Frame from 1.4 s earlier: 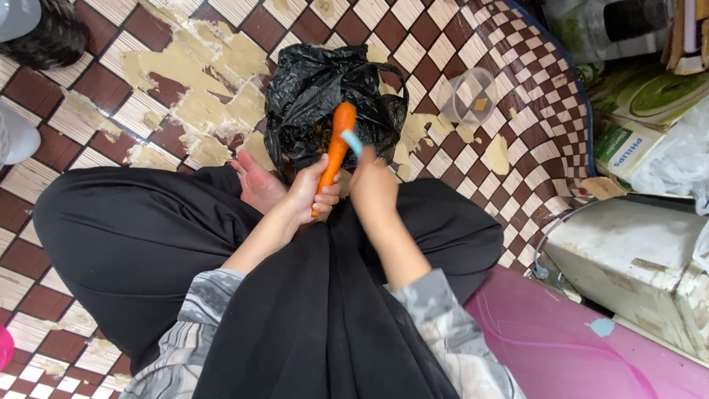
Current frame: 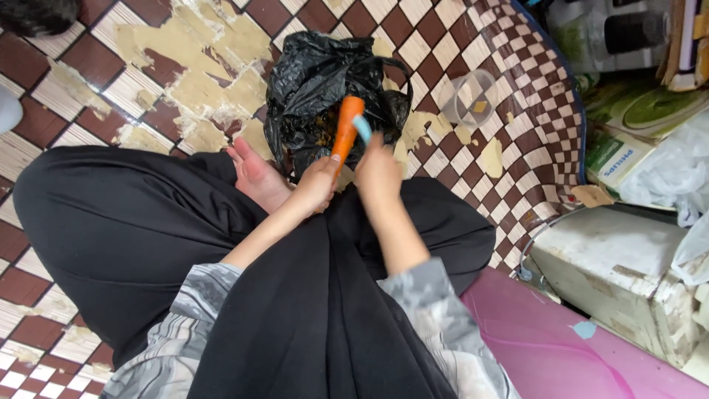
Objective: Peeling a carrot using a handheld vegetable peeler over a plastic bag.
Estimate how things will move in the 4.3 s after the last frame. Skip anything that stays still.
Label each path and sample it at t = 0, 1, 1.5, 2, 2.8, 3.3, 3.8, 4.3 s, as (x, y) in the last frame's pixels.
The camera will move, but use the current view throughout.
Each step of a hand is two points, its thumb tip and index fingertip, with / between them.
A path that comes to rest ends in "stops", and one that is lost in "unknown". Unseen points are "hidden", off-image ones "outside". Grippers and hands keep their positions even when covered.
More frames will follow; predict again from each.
orange carrot: (345, 135) (349, 131) (347, 124) (346, 122) (350, 130) (348, 132) (347, 126) (363, 138)
light blue vegetable peeler: (363, 130) (371, 115) (362, 122) (352, 129) (370, 119) (359, 138) (357, 139) (393, 114)
left hand: (335, 152)/(339, 172) (345, 156)/(341, 159) (345, 150)/(334, 149) (343, 146)/(338, 149) (342, 141)/(347, 158) (339, 142)/(343, 159) (339, 145)/(339, 162) (354, 164)/(347, 166)
right hand: (372, 152)/(378, 140) (381, 140)/(386, 123) (371, 146)/(377, 132) (367, 154)/(368, 137) (376, 142)/(384, 131) (366, 158)/(370, 150) (365, 160)/(368, 155) (395, 135)/(401, 124)

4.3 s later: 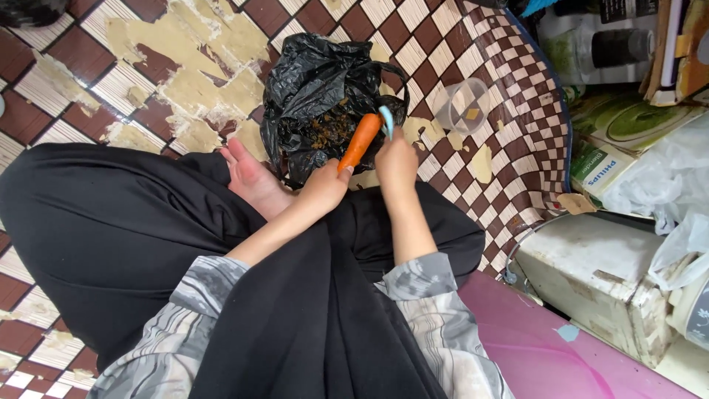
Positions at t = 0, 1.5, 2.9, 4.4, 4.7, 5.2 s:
orange carrot: (359, 144) (355, 133) (347, 133) (344, 132) (354, 142) (349, 135)
light blue vegetable peeler: (388, 122) (388, 122) (344, 146) (350, 139) (369, 109) (388, 118)
left hand: (350, 169)/(342, 172) (348, 161)/(341, 159) (344, 161)/(337, 160) (338, 162)/(327, 155) (346, 169)/(338, 163) (342, 165)/(333, 161)
right hand: (389, 142)/(395, 132) (387, 138)/(386, 135) (362, 170)/(360, 154) (368, 161)/(367, 145) (379, 138)/(385, 116) (390, 135)/(394, 127)

